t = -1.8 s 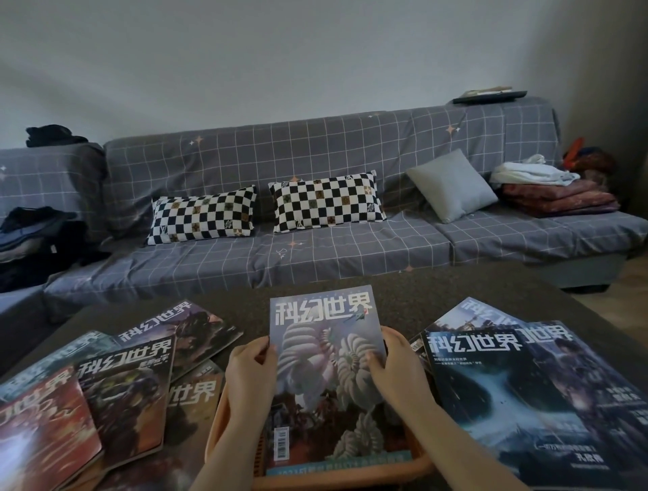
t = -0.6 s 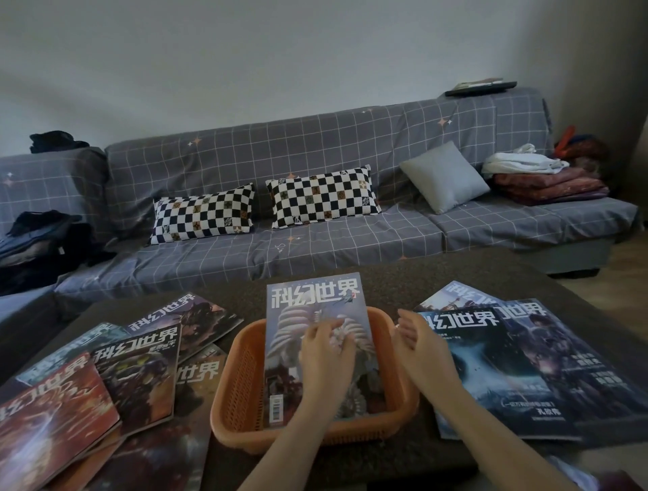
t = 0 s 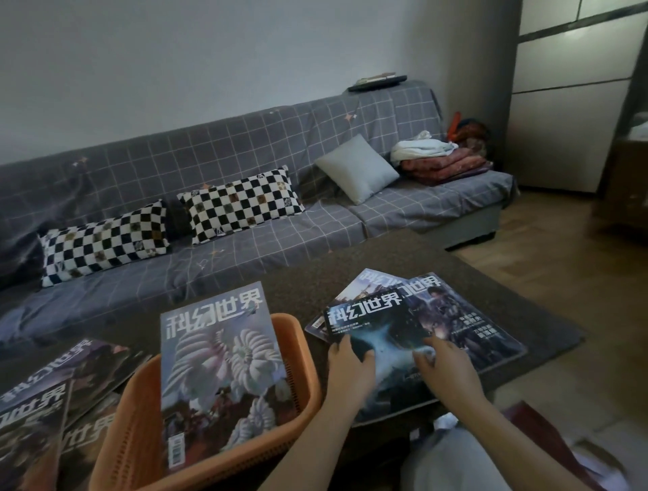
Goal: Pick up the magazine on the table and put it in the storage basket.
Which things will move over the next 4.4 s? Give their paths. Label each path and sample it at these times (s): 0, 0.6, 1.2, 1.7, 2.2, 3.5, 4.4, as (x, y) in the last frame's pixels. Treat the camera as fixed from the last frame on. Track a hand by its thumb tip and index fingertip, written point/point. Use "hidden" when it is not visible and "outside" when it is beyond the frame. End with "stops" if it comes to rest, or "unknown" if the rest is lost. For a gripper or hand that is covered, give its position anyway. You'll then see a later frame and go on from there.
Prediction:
magazine with teal nebula cover: (385, 349) (397, 360) (345, 320) (236, 347) (233, 364) (234, 363) (216, 368)
magazine with dark purple figures cover: (458, 319) (458, 319) (458, 319) (458, 319) (458, 319) (458, 319) (438, 327)
left hand: (369, 349)/(351, 329) (369, 361)/(363, 350) (298, 331)/(299, 315) (180, 363)/(179, 356) (175, 378)/(168, 364) (203, 367)/(194, 349) (406, 346)/(397, 342)
right hand: (414, 351)/(424, 338) (432, 361)/(448, 367) (386, 328)/(388, 334) (269, 332)/(275, 322) (264, 352)/(269, 337) (280, 342)/(285, 316) (461, 346)/(469, 332)

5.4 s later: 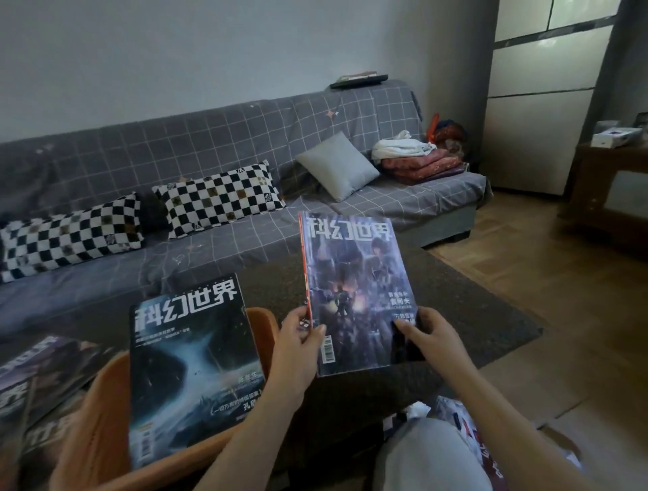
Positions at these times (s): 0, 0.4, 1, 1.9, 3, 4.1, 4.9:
magazine with dark purple figures cover: (357, 292) (254, 307) (195, 358) (195, 362) (192, 349) stops
magazine with pale blue rocket cover: (339, 307) (339, 307) (339, 307) (339, 307) (339, 307) (361, 300) (234, 308)
left hand: (316, 323)/(311, 308) (195, 356)/(199, 340) (140, 400)/(130, 384) (130, 385)/(126, 373) (314, 300)/(310, 289) (337, 281)/(329, 275) (179, 305)/(176, 303)
right hand: (394, 319)/(405, 309) (303, 322)/(307, 311) (240, 359)/(246, 345) (234, 351)/(234, 348) (349, 312)/(351, 302) (381, 317)/(401, 306) (279, 306)/(283, 303)

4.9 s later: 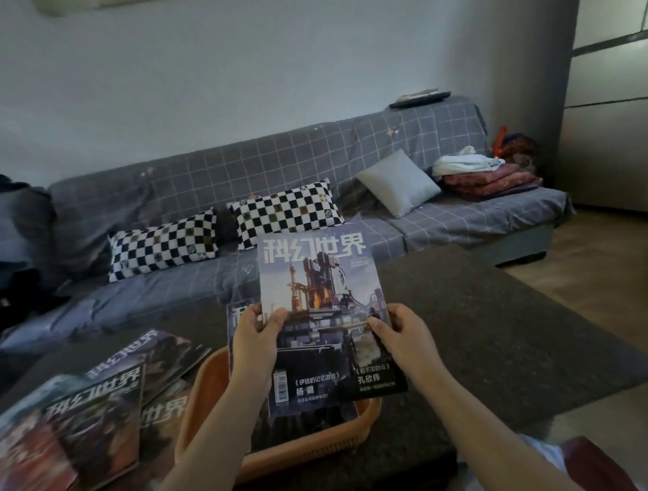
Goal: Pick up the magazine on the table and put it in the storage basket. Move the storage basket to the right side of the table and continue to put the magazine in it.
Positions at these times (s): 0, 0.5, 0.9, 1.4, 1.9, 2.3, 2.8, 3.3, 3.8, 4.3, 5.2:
magazine with pale blue rocket cover: (326, 316) (290, 360) (288, 361) (290, 363) (278, 334) (278, 344) (274, 342) (277, 340) (277, 336) (278, 334) (273, 330)
left hand: (278, 309)/(275, 307) (245, 354)/(234, 350) (238, 365)/(223, 353) (247, 359)/(250, 376) (227, 342)/(225, 332) (231, 341)/(222, 324) (232, 327)/(214, 310) (240, 328)/(226, 313) (245, 331)/(229, 319) (246, 330)/(226, 323) (243, 405)/(242, 404)
right hand: (367, 317)/(370, 315) (325, 351)/(327, 335) (323, 358)/(328, 342) (307, 336)/(310, 350) (298, 315)/(299, 307) (290, 322)/(299, 300) (284, 319)/(298, 289) (285, 323)/(300, 294) (284, 326)/(306, 295) (292, 329)/(306, 296) (293, 383)/(305, 356)

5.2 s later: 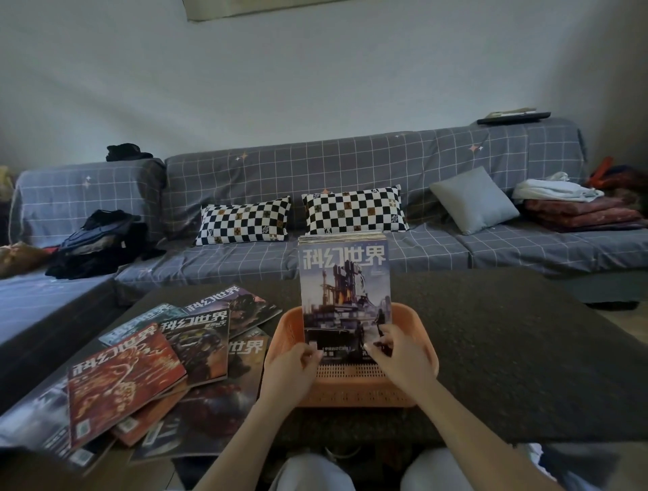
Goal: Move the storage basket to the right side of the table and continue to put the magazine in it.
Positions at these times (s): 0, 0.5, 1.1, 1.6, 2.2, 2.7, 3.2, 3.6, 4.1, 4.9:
magazine with pale blue rocket cover: (346, 301) (352, 325) (365, 324) (365, 324) (365, 324) (365, 324) (365, 324) hidden hidden hidden
magazine with armored robot cover: (197, 346) (197, 346) (197, 346) (197, 346) (201, 348) (230, 321) (329, 311) (357, 334) (355, 341) (378, 333)
left hand: (321, 349)/(317, 350) (320, 361)/(316, 386) (294, 336)/(296, 333) (216, 340)/(218, 338) (178, 361)/(168, 352) (198, 340)/(189, 335) (281, 323)/(278, 317) (322, 345)/(311, 339) (314, 342)/(308, 340) (201, 357)/(198, 353)
right hand: (365, 342)/(375, 325) (359, 365)/(368, 375) (308, 342)/(307, 336) (231, 337)/(232, 334) (210, 348)/(222, 346) (255, 308)/(255, 305) (361, 318)/(361, 311) (393, 349)/(399, 336) (386, 345)/(391, 331) (243, 346)/(239, 333)

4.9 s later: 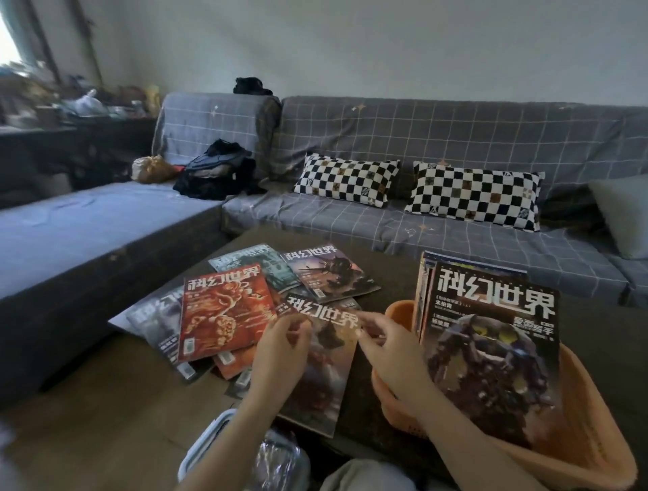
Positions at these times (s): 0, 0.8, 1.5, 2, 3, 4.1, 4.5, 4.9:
magazine with ornate red cover: (225, 311) (231, 311) (272, 279) (450, 290) (478, 352) (484, 345) stops
magazine with golden dragon cover: (238, 356) (238, 356) (238, 356) (238, 356) (238, 356) (238, 356) (238, 313) (240, 318)
left hand: (304, 321)/(300, 315) (209, 331)/(198, 325) (223, 306)/(214, 288) (387, 318)/(377, 293) (431, 358)/(419, 352) (284, 324)/(285, 324) (235, 344)/(227, 339) (231, 341)/(220, 336)
right hand: (351, 327)/(349, 310) (271, 320)/(276, 322) (302, 303)/(310, 301) (479, 335)/(510, 299) (529, 387)/(549, 364) (345, 315)/(349, 299) (290, 324)/(298, 310) (291, 324)/(302, 324)

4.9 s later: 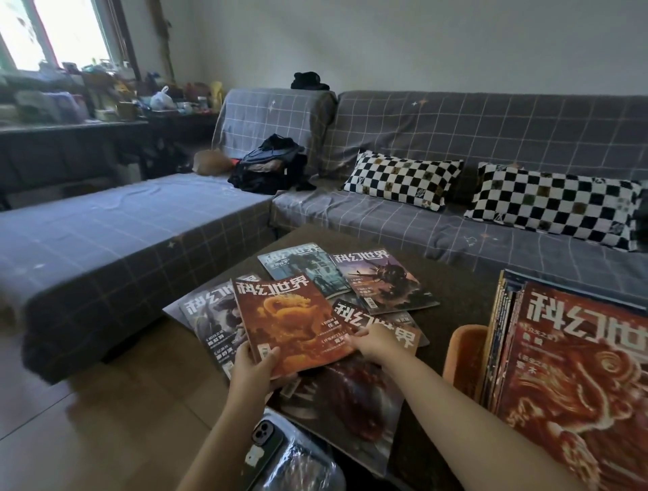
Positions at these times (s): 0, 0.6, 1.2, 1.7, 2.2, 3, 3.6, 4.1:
magazine with golden dragon cover: (292, 324) (412, 321) outside outside outside outside outside outside
left hand: (280, 347)/(269, 339) (333, 344)/(328, 312) (520, 375)/(511, 343) (528, 390)/(518, 380) (575, 376)/(516, 351) (591, 360)/(541, 307) (617, 346)/(543, 300) (604, 334)/(524, 281)
right hand: (342, 336)/(354, 336) (429, 314)/(437, 295) outside outside (647, 404)/outside outside outside outside

